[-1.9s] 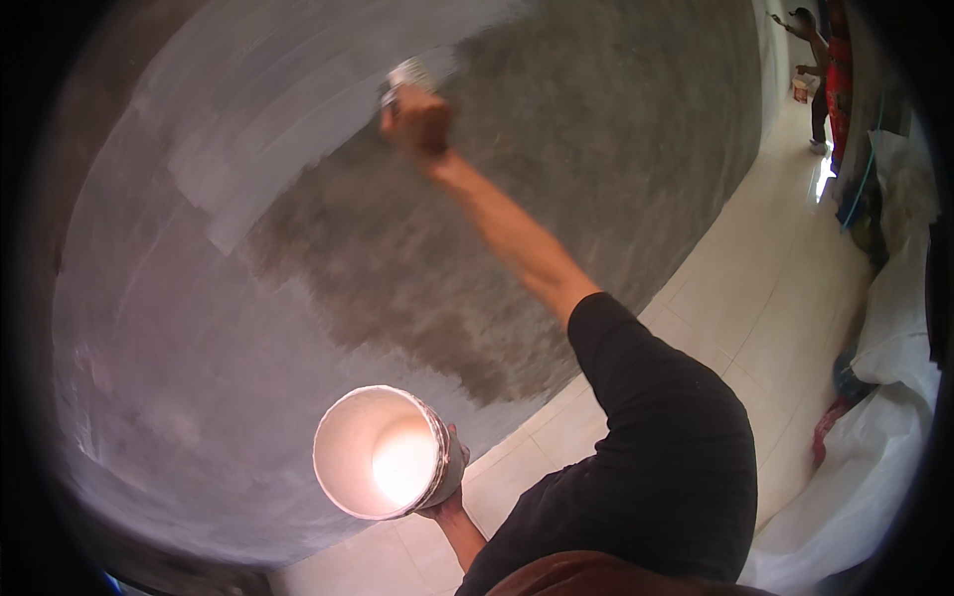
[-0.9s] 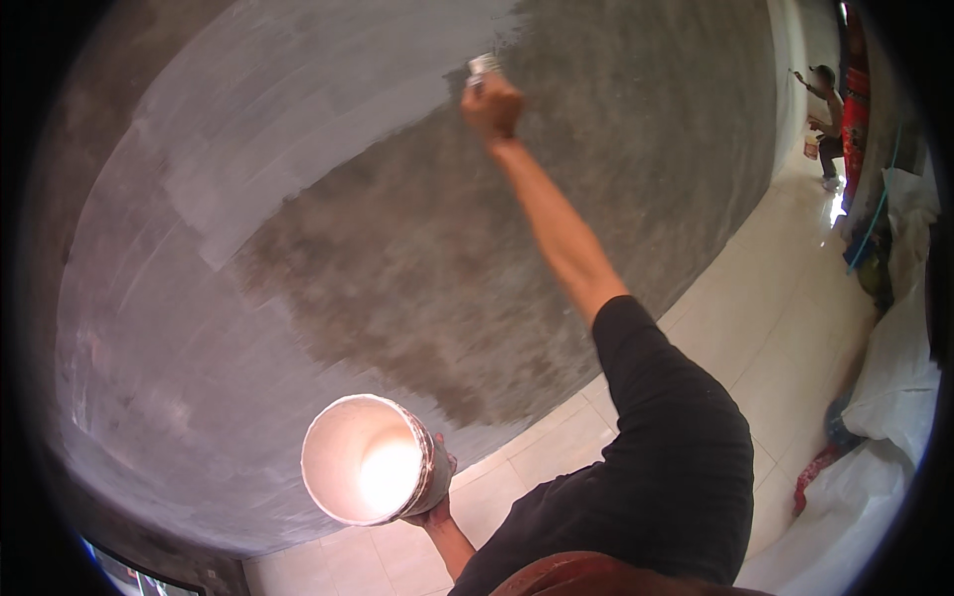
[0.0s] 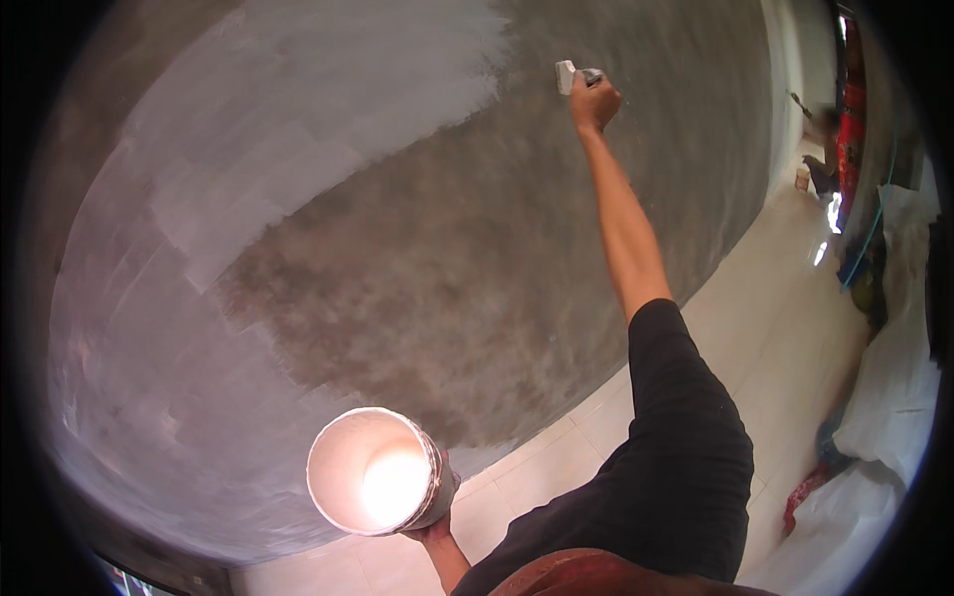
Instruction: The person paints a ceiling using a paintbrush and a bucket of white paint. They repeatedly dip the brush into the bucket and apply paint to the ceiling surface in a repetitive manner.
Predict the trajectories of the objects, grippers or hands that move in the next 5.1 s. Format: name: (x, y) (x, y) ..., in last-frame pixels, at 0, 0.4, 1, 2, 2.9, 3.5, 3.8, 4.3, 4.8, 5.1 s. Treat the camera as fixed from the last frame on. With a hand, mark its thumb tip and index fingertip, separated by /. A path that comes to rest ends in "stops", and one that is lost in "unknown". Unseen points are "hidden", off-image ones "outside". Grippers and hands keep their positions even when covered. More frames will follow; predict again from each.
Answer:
white paint bucket: (377, 471) (377, 469) (393, 489) (421, 475) (433, 438) (441, 431) (434, 434) (440, 426) (434, 444) (444, 438)
wide paintbrush: (577, 77) (425, 136) (396, 284) (381, 317) (407, 414) (420, 397) (399, 384) (403, 360) (411, 417) (405, 381)
left hand: (369, 499)/(385, 458) (369, 501)/(391, 458) (379, 496)/(398, 457) (378, 546)/(393, 482) (465, 472)/(401, 467) (487, 455)/(412, 452) (442, 485)/(406, 456) (393, 507)/(419, 448) (392, 508)/(421, 455) (395, 495)/(426, 444)
right hand: (574, 71)/(581, 77) (421, 144)/(430, 144) (432, 257)/(429, 262) (423, 247)/(416, 256) (409, 408)/(411, 390) (433, 394)/(425, 372) (423, 386)/(401, 370) (423, 353)/(411, 340) (419, 393)/(421, 385) (433, 387)/(409, 369)

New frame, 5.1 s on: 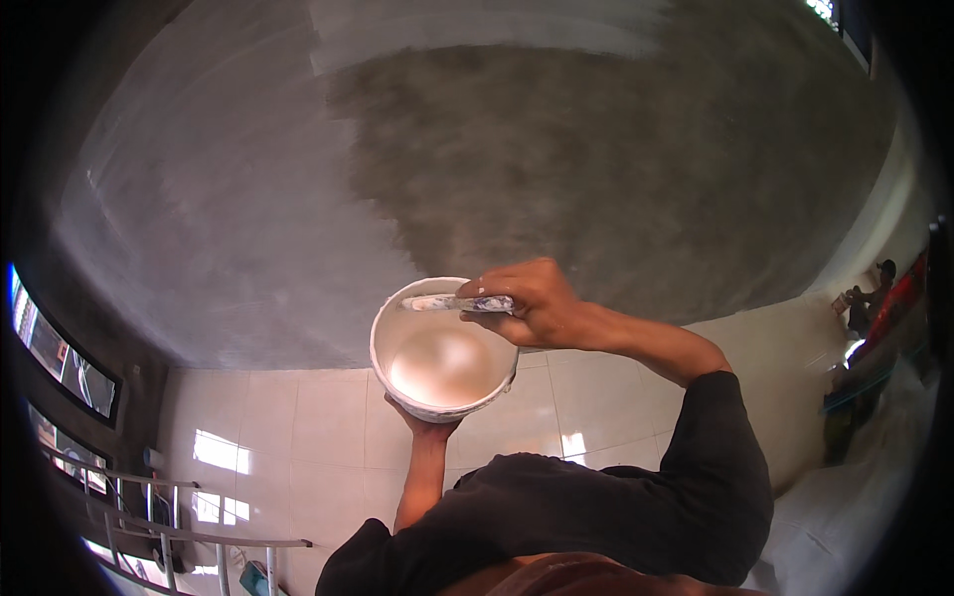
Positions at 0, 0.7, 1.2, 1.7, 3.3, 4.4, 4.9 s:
white paint bucket: (444, 349) (425, 354) (441, 373) (453, 372) (423, 347) hidden (432, 328)
wide paintbrush: (455, 304) (460, 344) (477, 318) (483, 369) (423, 315) (418, 315) (433, 276)
left hand: (384, 376)/(428, 346) (402, 383)/(432, 362) (405, 390)/(441, 365) (399, 414)/(436, 373) (361, 391)/(393, 348) unknown
right hand: (472, 317)/(463, 298) (471, 327)/(474, 326) (490, 332)/(489, 313) (497, 343)/(493, 342) (447, 306)/(439, 292) (435, 305)/(437, 296) (454, 279)/(442, 266)

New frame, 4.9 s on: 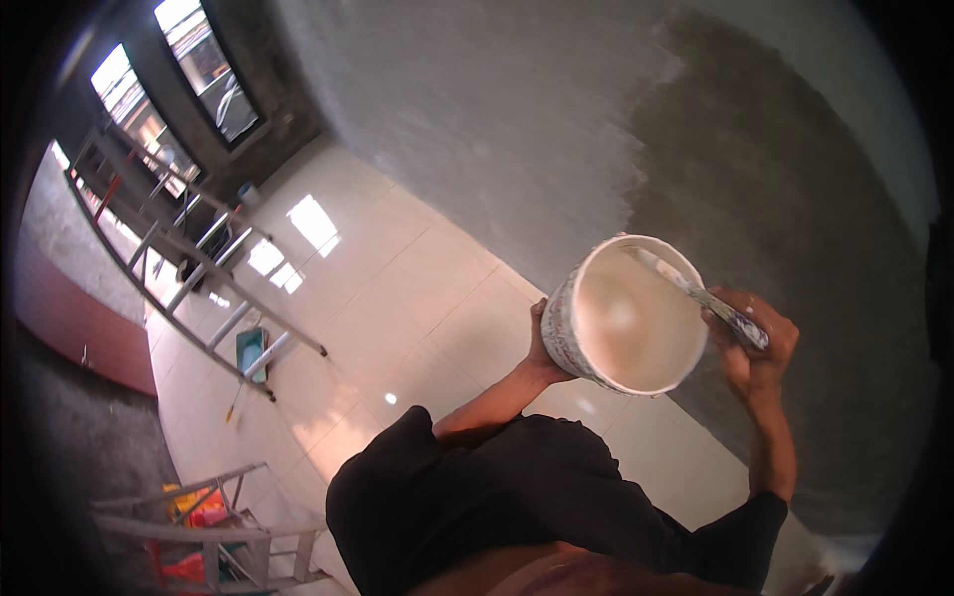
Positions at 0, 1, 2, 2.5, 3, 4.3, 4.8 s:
white paint bucket: (626, 314) (601, 295) (557, 254) (521, 224) (497, 223) (505, 226) (472, 224)
wide paintbrush: (696, 294) (677, 268) (760, 74) (830, 127) (740, 40) (768, 66) outside
left hand: (550, 303)/(603, 290) (518, 286)/(576, 280) (503, 234)/(554, 236) (500, 216)/(550, 219) (470, 218)/(518, 217) (482, 226)/(530, 225) (458, 228)/(501, 227)
right hand: (709, 314)/(714, 295) (694, 293)/(701, 276) (787, 92)/(786, 92) (846, 142)/(847, 149) (718, 37)/(729, 41) (750, 64)/(758, 70) (640, 3)/(648, 9)

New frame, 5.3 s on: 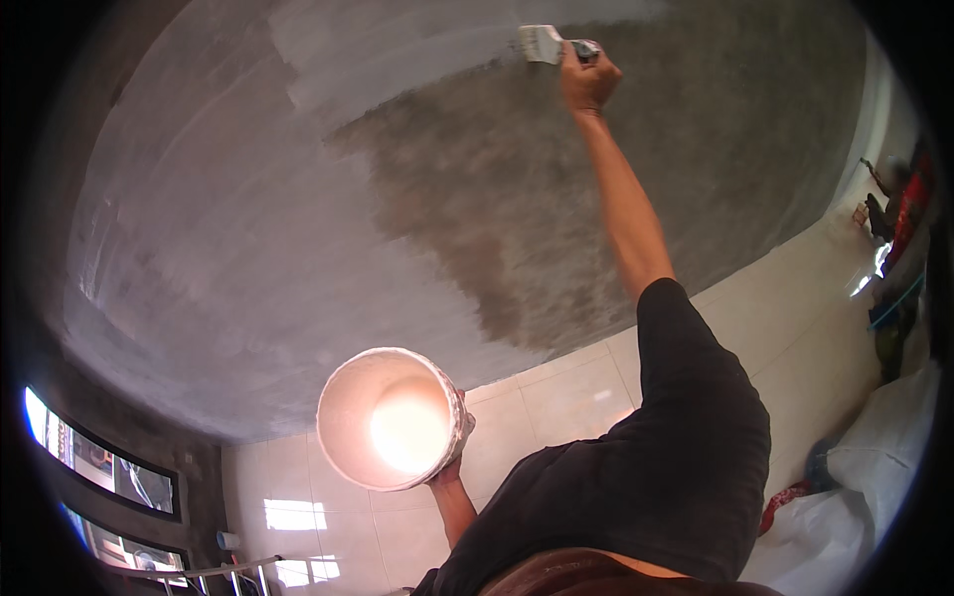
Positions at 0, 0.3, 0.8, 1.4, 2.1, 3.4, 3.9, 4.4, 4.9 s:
white paint bucket: (392, 419) (394, 408) (381, 397) (392, 396) (398, 390) (440, 372) (450, 380) (445, 393) (434, 386)
wide paintbrush: (556, 46) (550, 39) (515, 39) (535, 40) (643, 47) (447, 196) (418, 362) (428, 371) (417, 362)
left hand: (390, 431)/(411, 394) (387, 427)/(411, 388) (378, 411)/(404, 374) (384, 410)/(411, 374) (395, 401)/(421, 367) (383, 425)/(405, 378) (399, 412)/(425, 371) (408, 417)/(434, 382) (421, 408)/(448, 378)
right hand: (567, 42)/(575, 47) (536, 49)/(545, 49) (529, 35)/(537, 37) (508, 60)/(522, 54) (656, 49)/(661, 52) (518, 125)/(495, 120) (428, 362)/(415, 339) (436, 387)/(433, 365) (438, 378)/(440, 359)

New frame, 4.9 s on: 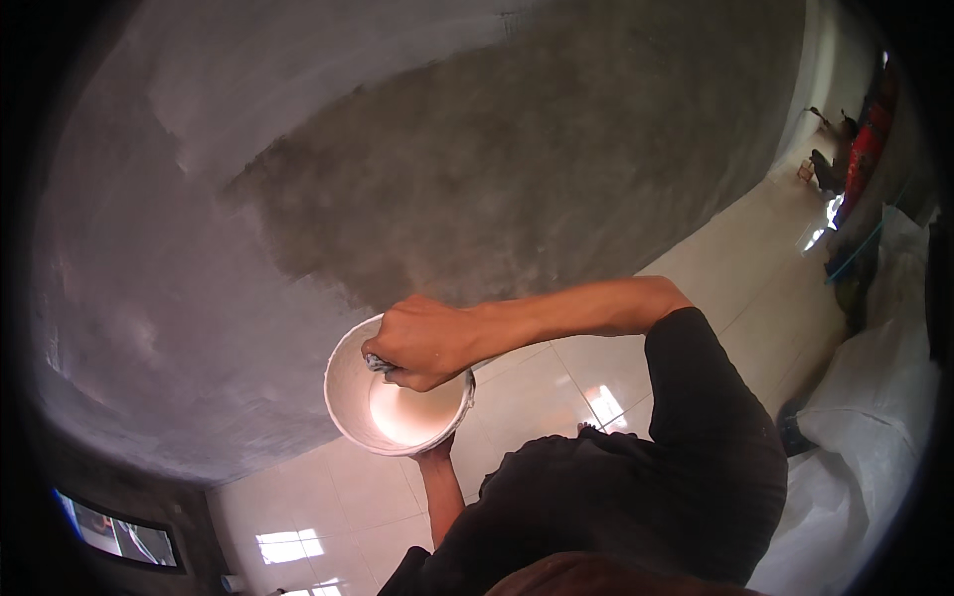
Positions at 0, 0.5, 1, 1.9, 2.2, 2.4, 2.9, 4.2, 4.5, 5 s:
white paint bucket: (398, 387) (395, 384) (413, 384) (421, 382) (414, 371) (415, 370) (415, 371) (424, 372) stops
wide paintbrush: (379, 365) (381, 358) (387, 365) (374, 349) (386, 348) (395, 330) (395, 351) (398, 339) (404, 363) (413, 368)
left hand: (390, 409)/(409, 379) (404, 401)/(410, 367) (385, 414)/(408, 377) (387, 423)/(409, 386) (382, 423)/(403, 386) (377, 424)/(397, 384) (371, 423)/(400, 377) (376, 423)/(398, 373) (376, 423)/(402, 377) (386, 422)/(413, 380)
right hand: (398, 376)/(397, 360) (392, 365)/(396, 346) (398, 370)/(394, 349) (399, 354)/(374, 339) (416, 351)/(394, 345) (417, 335)/(404, 311) (409, 342)/(403, 325) (434, 342)/(410, 333) (421, 350)/(408, 333) (413, 341)/(420, 337)

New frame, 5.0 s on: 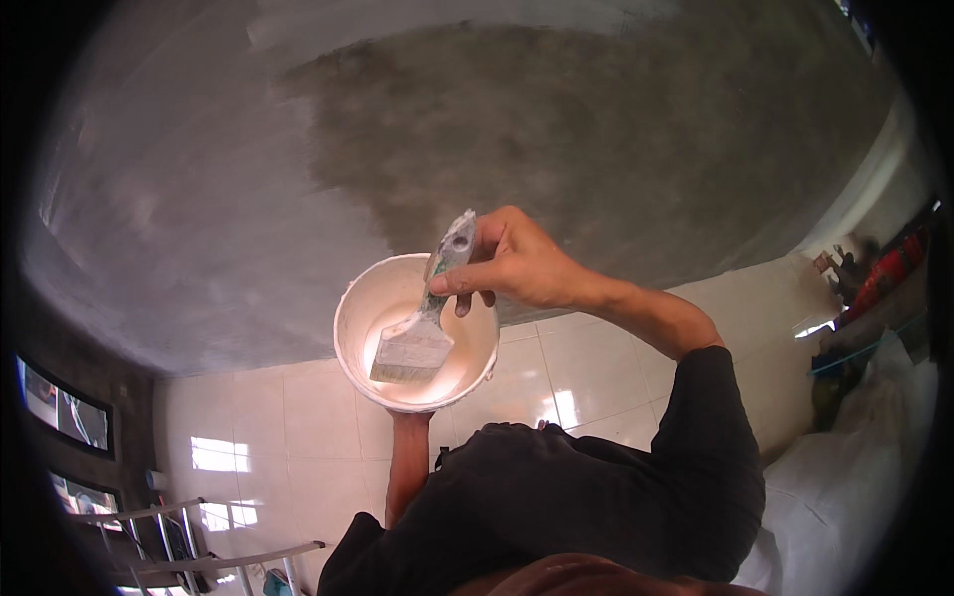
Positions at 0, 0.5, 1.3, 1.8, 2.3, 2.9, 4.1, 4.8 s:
white paint bucket: (416, 332) (415, 323) (424, 308) (405, 318) (403, 312) (426, 325) (395, 322) (371, 321)
wide paintbrush: (426, 316) (412, 302) (439, 306) (427, 277) (422, 290) (458, 343) (386, 295) (392, 83)
left hand: (366, 366)/(403, 332) (365, 355)/(404, 323) (365, 365)/(399, 319) (361, 361)/(391, 323) (375, 345)/(408, 318) (367, 377)/(407, 334) (346, 353)/(382, 325) (346, 339)/(378, 310)
right hand: (436, 289)/(441, 288) (412, 284)/(410, 278) (474, 319)/(426, 297) (465, 291)/(433, 272) (442, 298)/(429, 277) (478, 334)/(465, 317) (405, 296)/(398, 280) (415, 82)/(415, 76)

